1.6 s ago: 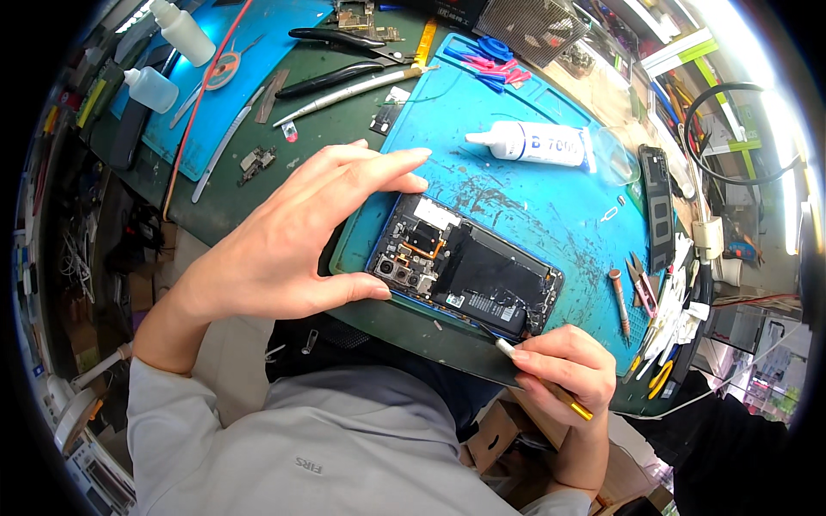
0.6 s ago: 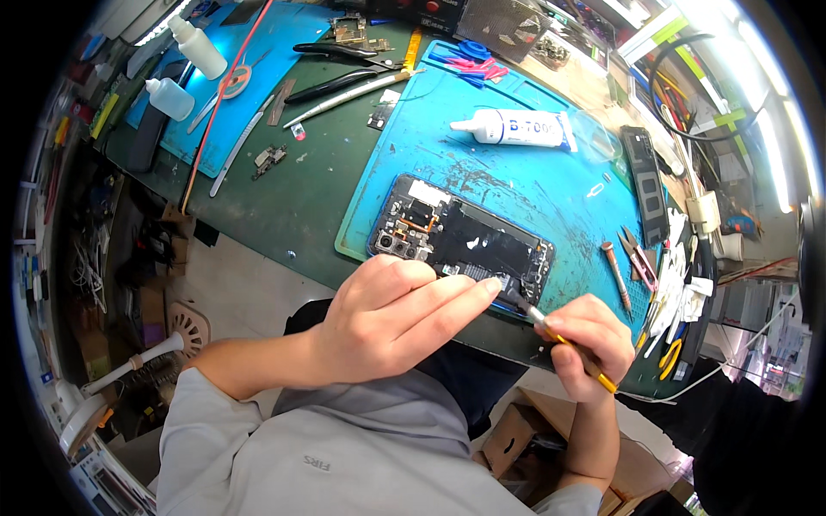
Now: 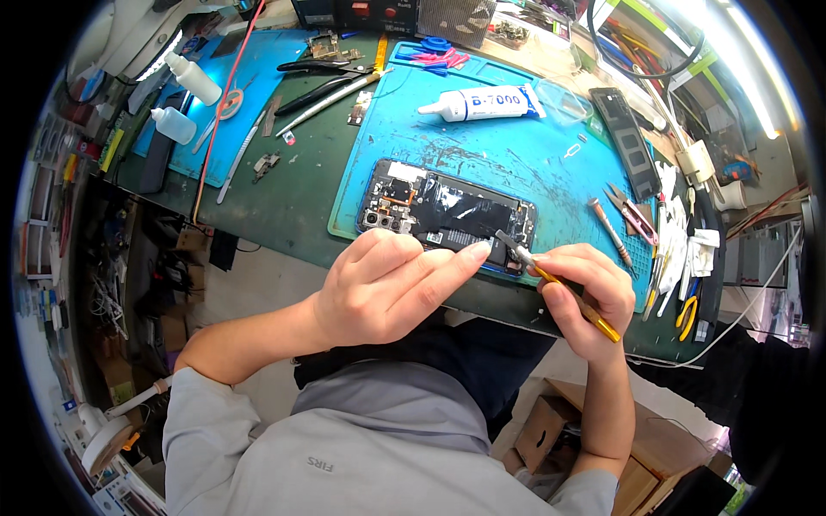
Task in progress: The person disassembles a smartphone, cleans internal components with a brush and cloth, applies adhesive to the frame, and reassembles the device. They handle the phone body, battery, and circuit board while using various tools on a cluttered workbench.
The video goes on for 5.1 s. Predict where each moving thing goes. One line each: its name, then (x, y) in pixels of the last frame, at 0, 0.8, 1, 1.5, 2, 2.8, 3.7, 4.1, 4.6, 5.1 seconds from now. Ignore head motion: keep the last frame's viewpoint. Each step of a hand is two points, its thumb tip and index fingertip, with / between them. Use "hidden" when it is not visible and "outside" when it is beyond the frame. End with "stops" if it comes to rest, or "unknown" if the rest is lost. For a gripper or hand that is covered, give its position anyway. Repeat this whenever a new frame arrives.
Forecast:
gold-handled craft knife: (568, 294) (531, 309) (524, 295) (539, 293) (432, 314) (431, 309) (432, 304) (430, 302) (427, 298) (426, 297)
left hand: (435, 275)/(468, 249) (226, 282)/(220, 263) (233, 280)/(233, 262) (256, 293)/(253, 287) (308, 261)/(301, 211) (346, 242)/(359, 195) (377, 215)/(400, 150) stops
right hand: (542, 287)/(539, 260) (506, 310)/(502, 284) (500, 300)/(495, 272) (512, 303)/(511, 273) (424, 314)/(407, 280) (428, 304)/(404, 273) (427, 301)/(403, 268) (421, 299)/(400, 268) (414, 297)/(396, 263) (413, 295)/(393, 262)

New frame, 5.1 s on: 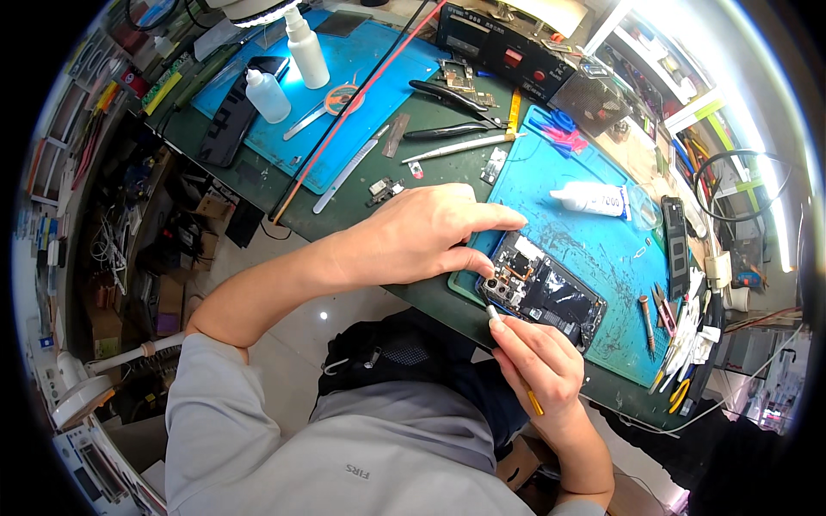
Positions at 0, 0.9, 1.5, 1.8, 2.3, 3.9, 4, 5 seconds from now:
gold-handled craft knife: (512, 356) (512, 358) (519, 361) (530, 361) (548, 371) (628, 308) stops
left hand: (485, 272)/(519, 222) (486, 273)/(521, 223) (477, 251)/(510, 226) (461, 280)/(467, 268) (386, 282)/(395, 272) (462, 270)/(464, 263) (463, 270)/(462, 263) (429, 179)/(440, 166)
right hand: (494, 350)/(495, 323) (495, 350)/(498, 323) (499, 353)/(506, 328) (510, 350)/(521, 328) (530, 365)/(545, 341) (614, 313)/(618, 288) stops

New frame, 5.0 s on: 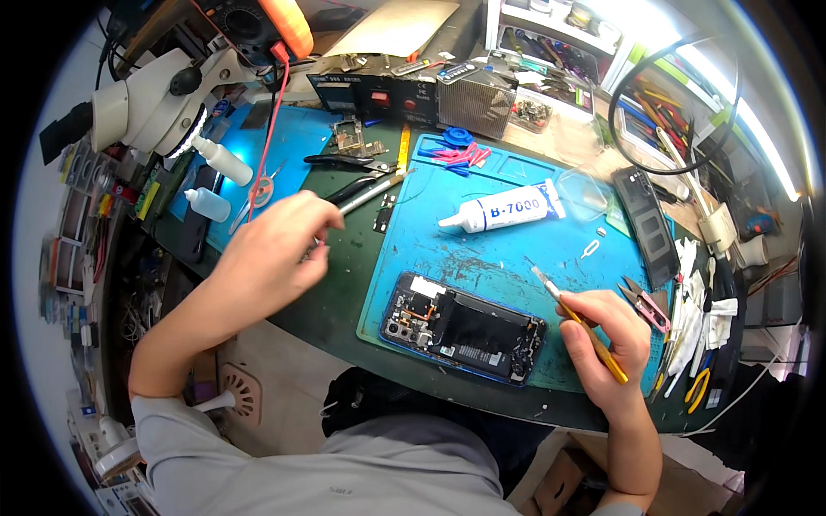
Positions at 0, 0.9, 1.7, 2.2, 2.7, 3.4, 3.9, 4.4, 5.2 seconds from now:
gold-handled craft knife: (582, 324) (545, 343) (539, 336) (527, 331) (530, 331) (519, 328) (655, 338) (683, 347) (683, 347)
left hand: (327, 245)/(328, 234) (382, 344)/(377, 313) (381, 342)/(373, 315) (383, 344)/(372, 318) (382, 344)/(374, 318) (382, 342)/(378, 316) (376, 332)/(371, 307) (376, 319)/(385, 281) (378, 319)/(395, 277)
right hand: (562, 325)/(566, 300) (521, 348)/(515, 320) (512, 340)/(506, 313) (502, 336)/(495, 309) (505, 334)/(498, 310) (497, 329)/(488, 303) (641, 322)/(649, 304) (696, 361)/(701, 356) (701, 355)/(710, 344)

